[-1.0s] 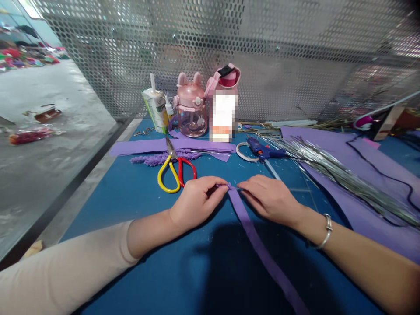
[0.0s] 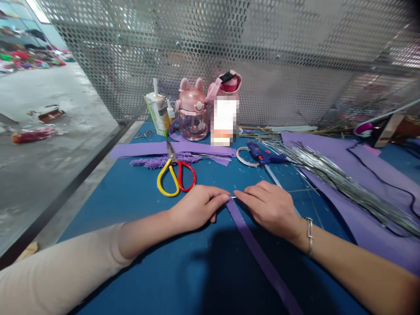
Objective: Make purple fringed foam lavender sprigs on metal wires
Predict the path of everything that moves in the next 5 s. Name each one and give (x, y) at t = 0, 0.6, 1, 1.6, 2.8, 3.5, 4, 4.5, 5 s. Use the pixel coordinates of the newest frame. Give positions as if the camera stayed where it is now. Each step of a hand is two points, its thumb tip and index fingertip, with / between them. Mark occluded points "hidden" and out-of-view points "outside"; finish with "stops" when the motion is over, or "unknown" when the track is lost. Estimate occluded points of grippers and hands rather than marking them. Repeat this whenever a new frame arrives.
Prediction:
purple fringed foam strip on a metal wire: (250, 240) (251, 233) (251, 235) (252, 237) (258, 241) (257, 244) (256, 246) (253, 238) (252, 242)
left hand: (230, 198)/(232, 205) (217, 177)/(217, 188) (220, 180)/(214, 189) (222, 184)/(225, 182) (233, 205)/(238, 208) (223, 187)/(220, 195) (224, 208)/(233, 188) (224, 204)/(227, 171) (220, 201)/(230, 179)
right hand: (244, 199)/(234, 194) (244, 195)/(236, 191) (245, 196)/(237, 192) (245, 198)/(237, 193) (242, 201)/(239, 201) (242, 204)/(236, 200) (239, 206)/(234, 203) (243, 197)/(239, 194) (243, 206)/(243, 206)

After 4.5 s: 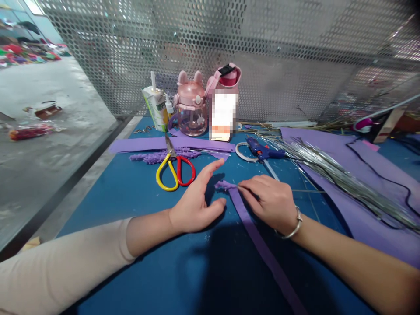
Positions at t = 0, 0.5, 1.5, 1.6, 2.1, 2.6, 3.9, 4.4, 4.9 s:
blue hot glue gun: (261, 151) (261, 151) (260, 151) (260, 151) (275, 145) (287, 134) (265, 178) (260, 183) (259, 184)
white coiled ring: (247, 151) (247, 151) (247, 151) (247, 151) (254, 147) (266, 146) (255, 166) stops
left hand: (223, 198)/(226, 165) (219, 195)/(229, 173) (215, 203)/(233, 178) (215, 202)/(233, 179) (215, 201)/(233, 180) (217, 195)/(229, 177) (218, 195)/(231, 180) stops
right hand: (242, 191)/(238, 189) (242, 200)/(242, 200) (272, 163)/(263, 148) (271, 162)/(264, 147) (278, 155)/(277, 142) (282, 144)/(279, 146) (277, 184)/(275, 196) (268, 188)/(281, 197) (268, 191)/(278, 200)

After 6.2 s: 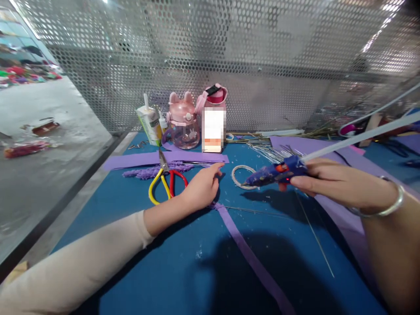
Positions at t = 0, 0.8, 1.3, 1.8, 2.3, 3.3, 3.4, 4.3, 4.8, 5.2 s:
purple fringed foam strip on a metal wire: (239, 240) (240, 243) (241, 247) (248, 263) (234, 253) (222, 254) (222, 256) (228, 270) (229, 271) (231, 276)
blue hot glue gun: (279, 173) (253, 198) (271, 193) (257, 170) (251, 172) stops
left hand: (217, 180)/(226, 167) (216, 206)/(222, 203) (216, 206)/(222, 203) (213, 206)/(221, 198) (214, 201)/(217, 199) (206, 189)/(210, 192) (209, 193)/(214, 197) (221, 209)/(227, 210) (225, 216)/(229, 211) (224, 216)/(229, 219)
right hand: (291, 183)/(285, 192) (261, 204)/(272, 211) (284, 206)/(279, 212) (263, 179)/(255, 164) (251, 188)/(238, 179) (259, 201)/(257, 214) (256, 197)/(253, 202) (223, 224)/(228, 219) (225, 225)/(232, 217) (229, 225)/(232, 224)

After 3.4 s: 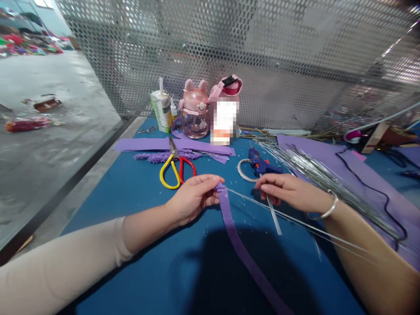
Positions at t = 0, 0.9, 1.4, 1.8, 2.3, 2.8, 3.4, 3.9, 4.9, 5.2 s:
purple fringed foam strip on a metal wire: (231, 230) (235, 243) (236, 243) (238, 248) (239, 234) (254, 231) (256, 233) (250, 230) (258, 235) (255, 231)
left hand: (219, 178)/(223, 182) (231, 193)/(235, 195) (233, 199)/(236, 196) (233, 199)/(236, 202) (227, 190)/(232, 187) (227, 197)/(230, 197) (225, 198)/(229, 195) (223, 198)/(227, 194) (225, 190)/(227, 189) (228, 195)/(225, 203)
right hand: (262, 186)/(257, 191) (231, 207)/(235, 203) (232, 207)/(239, 201) (236, 208)/(238, 207) (231, 200)/(227, 189) (231, 203)/(226, 203) (230, 201)/(228, 204) (234, 191)/(231, 193) (237, 189)/(236, 193) (233, 194)/(230, 191)

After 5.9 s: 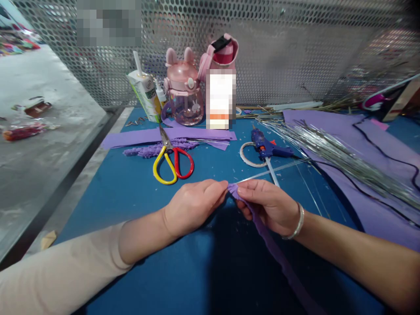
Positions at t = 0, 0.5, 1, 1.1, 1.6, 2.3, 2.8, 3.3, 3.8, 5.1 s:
purple fringed foam strip on a metal wire: (264, 231) (268, 226) (273, 236) (274, 237) (270, 230) (250, 219) (257, 227) (264, 238) (262, 241) (253, 229)
left hand: (224, 196)/(228, 188) (220, 178)/(218, 166) (228, 202)/(231, 181) (227, 203)/(230, 182) (226, 192)/(229, 171) (209, 180)/(211, 170) (219, 186)/(218, 179) (223, 192)/(227, 186) (221, 194)/(227, 189) (213, 187)/(224, 184)
right hand: (235, 190)/(234, 196) (240, 178)/(238, 182) (234, 191)/(233, 195) (233, 192)/(232, 195) (239, 180)/(237, 183) (312, 181)/(316, 188) (292, 142)/(293, 135) (320, 201)/(313, 190) (236, 193)/(230, 192) (289, 143)/(277, 123)

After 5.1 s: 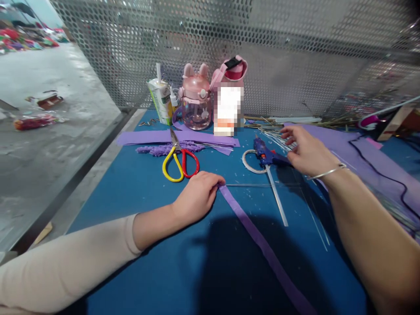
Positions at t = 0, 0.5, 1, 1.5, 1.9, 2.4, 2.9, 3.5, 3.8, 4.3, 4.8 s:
purple fringed foam strip on a metal wire: (251, 227) (250, 226) (247, 226) (249, 227) (246, 223) (245, 218) stops
blue hot glue gun: (266, 155) (267, 146) (330, 112) (268, 189) (259, 193) (261, 192) (257, 192) (257, 193) (260, 193) (262, 195) hidden
left hand: (216, 187)/(226, 185) (217, 187)/(227, 187) (218, 186)/(225, 184) (218, 187)/(225, 172) stops
right hand: (287, 153)/(278, 134) (279, 155)/(272, 140) (319, 132)/(309, 126) (274, 201)/(274, 211) (266, 203)/(256, 199) (266, 204)/(265, 211) (263, 203)/(255, 199) (264, 205)/(255, 195) (265, 205)/(255, 194) (267, 208)/(257, 194) unknown

